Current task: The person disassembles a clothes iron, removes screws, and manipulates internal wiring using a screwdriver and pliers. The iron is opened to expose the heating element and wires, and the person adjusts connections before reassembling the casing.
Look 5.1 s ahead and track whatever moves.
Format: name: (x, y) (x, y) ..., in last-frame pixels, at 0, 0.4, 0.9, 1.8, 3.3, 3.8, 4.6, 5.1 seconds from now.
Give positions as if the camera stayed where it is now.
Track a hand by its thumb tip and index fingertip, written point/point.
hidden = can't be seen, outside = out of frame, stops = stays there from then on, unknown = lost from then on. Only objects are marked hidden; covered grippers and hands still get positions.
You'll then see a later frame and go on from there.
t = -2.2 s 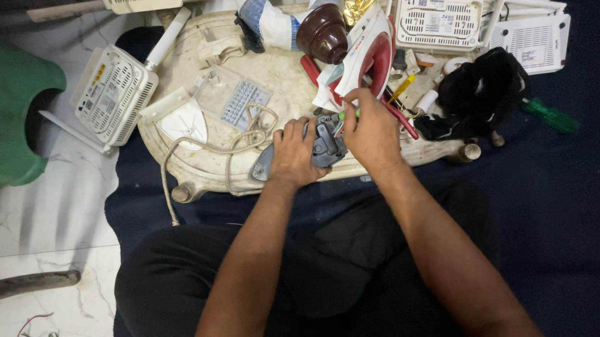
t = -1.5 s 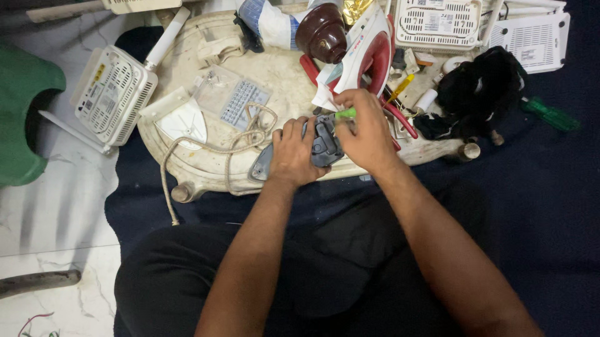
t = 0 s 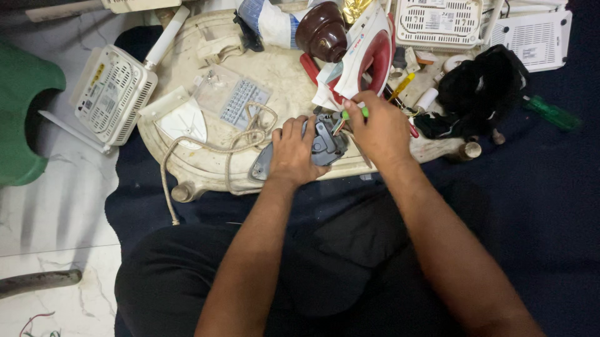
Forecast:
left hand: (326, 172)/(311, 115) (327, 174)/(310, 119) (321, 123)/(318, 123) (337, 145)/(316, 114) (337, 167)/(314, 113) stops
right hand: (350, 107)/(356, 105) (359, 111)/(357, 98) (359, 107)/(359, 98) (346, 115)/(343, 103) (348, 117)/(340, 106) (352, 91)/(362, 71) (362, 98)/(370, 102) (361, 92)/(366, 80)

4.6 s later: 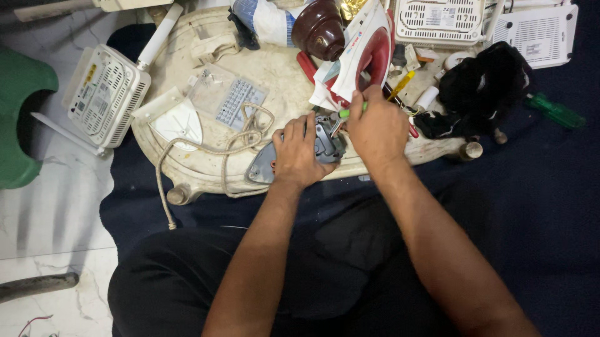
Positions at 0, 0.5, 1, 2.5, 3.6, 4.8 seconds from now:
right hand: (357, 97)/(366, 100) (356, 90)/(361, 77) (335, 105)/(342, 100) (312, 113)/(329, 115) (313, 111)/(329, 117) (358, 81)/(351, 70)

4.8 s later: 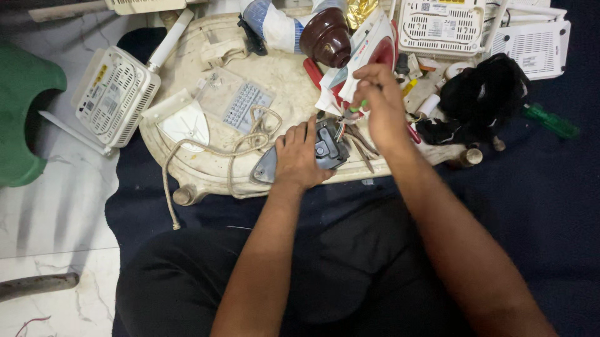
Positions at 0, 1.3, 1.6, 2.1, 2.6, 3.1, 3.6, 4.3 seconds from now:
green-handled precision screwdriver: (356, 108) (342, 109) (338, 112) (344, 107) (350, 102) (292, 114) stops
right hand: (364, 87)/(357, 77) (343, 91)/(337, 86) (340, 94)/(334, 89) (336, 97)/(343, 79) (335, 100)/(344, 76) (336, 122)/(328, 110) (328, 123)/(333, 120) (325, 123)/(335, 122)

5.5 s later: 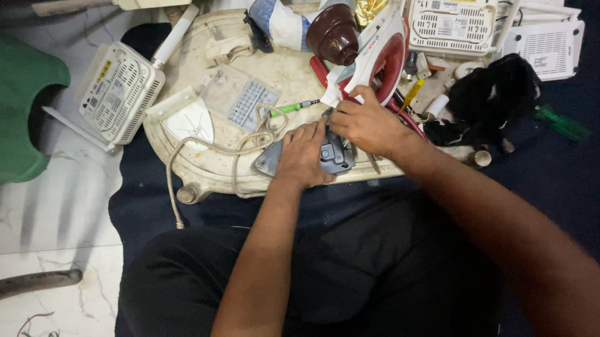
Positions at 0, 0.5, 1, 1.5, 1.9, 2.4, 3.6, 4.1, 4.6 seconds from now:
right hand: (343, 131)/(334, 126) (342, 128)/(338, 126) (342, 127)/(338, 126) (345, 128)/(342, 126) (343, 125)/(333, 120) (335, 122)/(339, 123) (341, 128)/(332, 124) (336, 128)/(344, 125) (329, 121)/(341, 118)

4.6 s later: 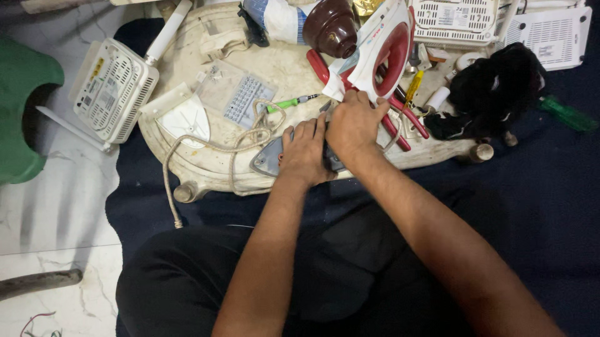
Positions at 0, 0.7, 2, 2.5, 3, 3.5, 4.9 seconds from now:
right hand: (330, 118)/(343, 115) (344, 126)/(339, 125) (343, 129)/(340, 123) (343, 130)/(334, 121) (343, 131)/(335, 123) (347, 128)/(336, 126) (341, 128)/(335, 125)

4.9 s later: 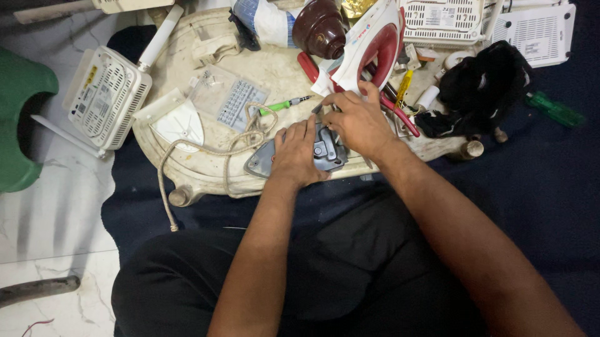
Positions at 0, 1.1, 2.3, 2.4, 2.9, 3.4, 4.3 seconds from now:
right hand: (331, 128)/(325, 125) (340, 134)/(327, 126) (330, 126)/(326, 123) (336, 127)/(321, 123) (337, 127)/(326, 125) (335, 125)/(325, 122) (330, 112)/(320, 100)

